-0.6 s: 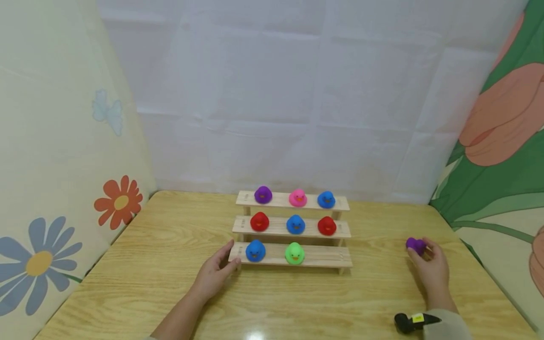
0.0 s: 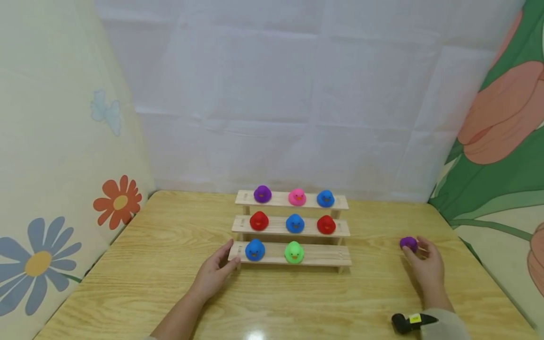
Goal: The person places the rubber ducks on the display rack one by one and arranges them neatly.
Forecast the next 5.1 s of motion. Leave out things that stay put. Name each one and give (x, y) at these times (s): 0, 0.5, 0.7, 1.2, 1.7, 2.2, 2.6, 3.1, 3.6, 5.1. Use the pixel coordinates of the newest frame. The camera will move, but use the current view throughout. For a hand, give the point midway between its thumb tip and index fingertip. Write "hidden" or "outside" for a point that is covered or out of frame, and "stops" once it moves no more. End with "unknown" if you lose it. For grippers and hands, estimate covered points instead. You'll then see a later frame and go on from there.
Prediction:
purple rubber duck: (409, 245) (409, 245) (409, 244) (410, 245) (406, 245) (391, 245) (379, 245) (364, 246) (347, 250) (327, 253)
right hand: (391, 240) (392, 240) (392, 240) (391, 241) (386, 242) (370, 241) (359, 241) (345, 242) (327, 247) (306, 252)

